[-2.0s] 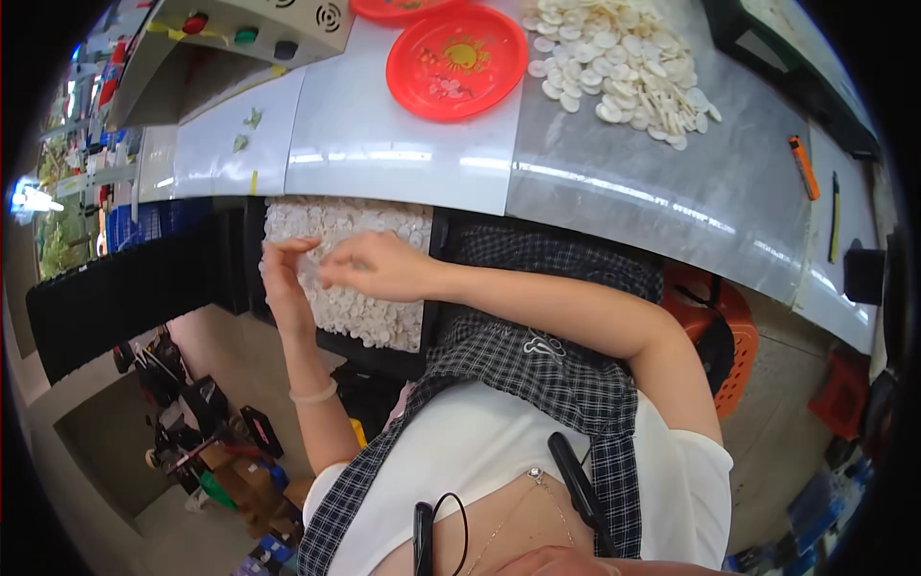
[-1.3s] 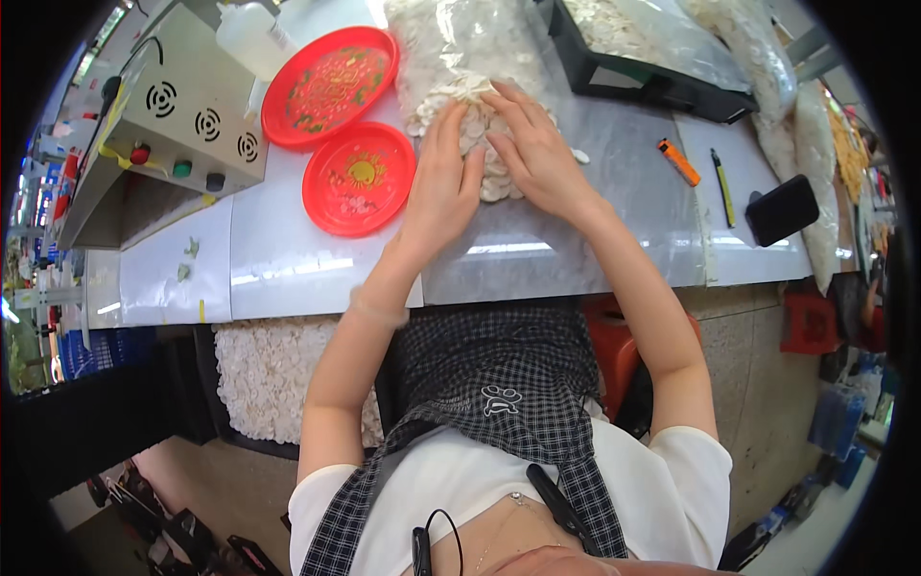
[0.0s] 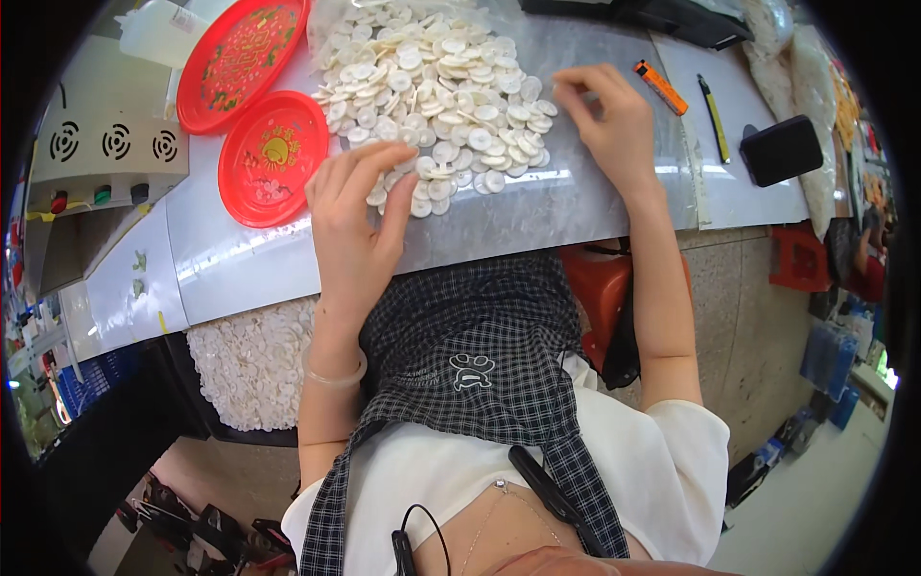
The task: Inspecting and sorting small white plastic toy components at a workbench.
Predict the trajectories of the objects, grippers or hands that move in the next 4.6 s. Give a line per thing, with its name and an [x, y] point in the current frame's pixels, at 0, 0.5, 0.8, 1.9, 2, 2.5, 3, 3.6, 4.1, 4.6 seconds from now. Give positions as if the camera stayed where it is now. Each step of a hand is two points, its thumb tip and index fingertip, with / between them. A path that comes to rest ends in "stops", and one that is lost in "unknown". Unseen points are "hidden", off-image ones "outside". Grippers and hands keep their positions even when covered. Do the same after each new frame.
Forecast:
white plastic gear: hidden [528, 190] [506, 197] [576, 195] hidden hidden hidden hidden hidden hidden
white plastic gear: hidden [425, 165] [413, 179] [442, 225] [414, 219] hidden hidden [410, 246] hidden hidden
white plastic gear: [494, 181] [494, 181] [494, 181] [494, 181] [494, 181] [512, 187] [525, 181] [559, 203] [539, 211] [520, 219]
white plastic gear: hidden hidden hidden [439, 189] [439, 189] [447, 186] [421, 203] [411, 212] hidden hidden
white plastic gear: hidden hidden hidden [482, 184] [482, 184] [482, 184] [482, 184] [482, 184] [482, 187] [510, 184]
left hand: [415, 179]/[412, 149] [417, 178]/[407, 172] [414, 196]/[402, 178] [448, 243]/[416, 182] [430, 243]/[405, 186] [441, 197]/[432, 184] [406, 194]/[423, 196] [398, 196]/[426, 220] [428, 213]/[419, 197] [449, 227]/[431, 203]
right hand: [564, 95]/[561, 77] [519, 207]/[515, 167] [498, 216]/[505, 164] [527, 198]/[526, 177] [520, 192]/[519, 179] [517, 189]/[515, 183] [533, 178]/[516, 193] [559, 181]/[543, 197] [495, 191]/[499, 182] [523, 179]/[487, 190]

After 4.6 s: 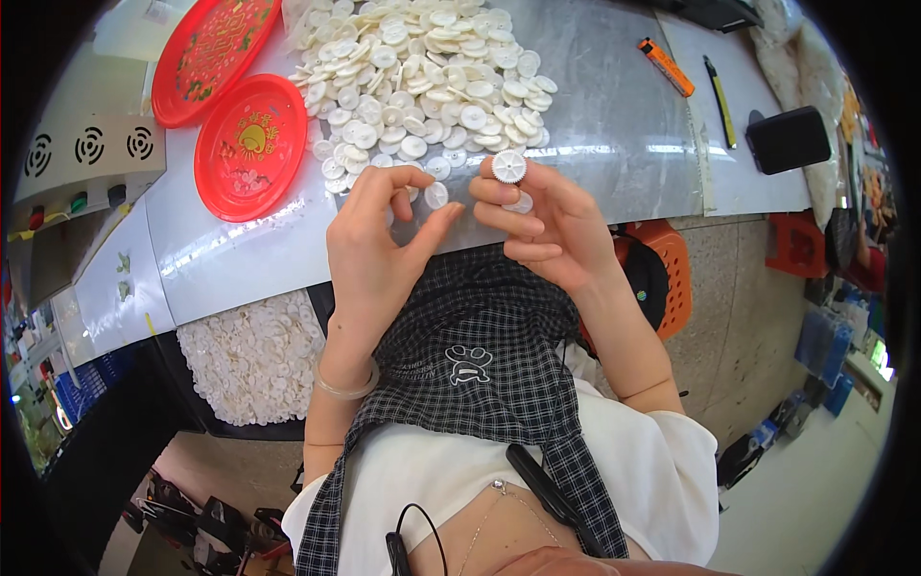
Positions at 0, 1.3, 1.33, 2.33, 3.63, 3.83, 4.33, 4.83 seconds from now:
white plastic gear: [508, 166] [484, 203] [487, 203] hidden hidden hidden hidden hidden
white plastic gear: [436, 194] [346, 223] [347, 225] hidden hidden hidden hidden hidden
white plastic gear: [437, 168] [474, 169] [477, 169] hidden hidden hidden hidden hidden
white plastic gear: hidden [408, 173] [408, 173] [416, 172] [359, 213] [288, 241] hidden hidden
white plastic gear: hidden [452, 158] [452, 158] [459, 171] [477, 187] [478, 193] hidden hidden
white plastic gear: hidden hidden hidden hidden [398, 191] [398, 191] [440, 179] [469, 174]
white plastic gear: hidden hidden hidden hidden hidden hidden [401, 187] [363, 185]
left hand: [441, 211]/[421, 187] [386, 213]/[368, 193] [396, 213]/[378, 195] [418, 182]/[408, 165] [344, 202]/[373, 212] [277, 206]/[305, 225] [409, 208]/[389, 175] [344, 199]/[384, 176]
right hand: [523, 160]/[483, 172] [489, 152]/[457, 172] [489, 153]/[456, 172] [472, 174]/[482, 166] [477, 161]/[455, 183] [430, 194]/[428, 185] [454, 178]/[454, 171] [478, 164]/[474, 196]

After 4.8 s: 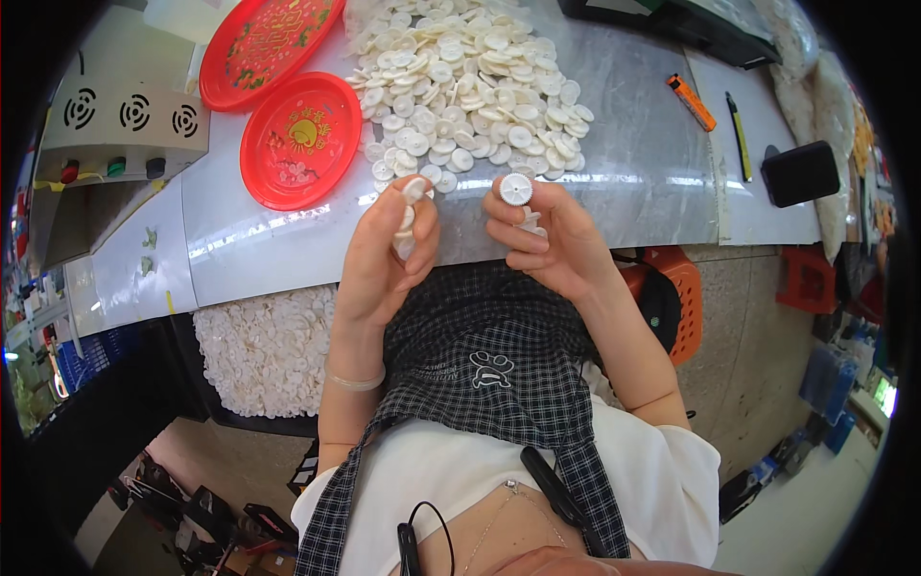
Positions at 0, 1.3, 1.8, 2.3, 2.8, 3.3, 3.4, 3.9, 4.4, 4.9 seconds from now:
white plastic gear: [414, 189] [400, 230] [409, 245] [401, 241] hidden hidden hidden hidden hidden hidden
white plastic gear: hidden [475, 203] [502, 185] [531, 195] hidden hidden hidden hidden hidden hidden
white plastic gear: hidden [438, 205] [456, 218] [451, 226] [412, 210] [374, 195] [368, 210] [383, 227] hidden hidden
white plastic gear: hidden [429, 177] [429, 177] [429, 177] [431, 184] [464, 196] [477, 188] [482, 190] [539, 206] hidden
white plastic gear: hidden hidden hidden hidden hidden [417, 161] [422, 177] [441, 198] [346, 213] hidden
left hand: [396, 199]/[433, 183] [447, 221]/[427, 194] [461, 232]/[441, 206] [456, 240]/[431, 224] [346, 201]/[359, 202] [430, 180]/[406, 152] [438, 194]/[412, 161] [456, 218]/[428, 180] [317, 190]/[344, 171] [422, 166]/[414, 149]
right hand: [522, 181]/[516, 210] [483, 199]/[490, 196] [512, 169]/[492, 198] [550, 162]/[523, 179] [442, 194]/[444, 182] [473, 193]/[476, 188] [486, 180]/[479, 187] [494, 177]/[466, 203] [532, 166]/[517, 192] [480, 174]/[480, 162]

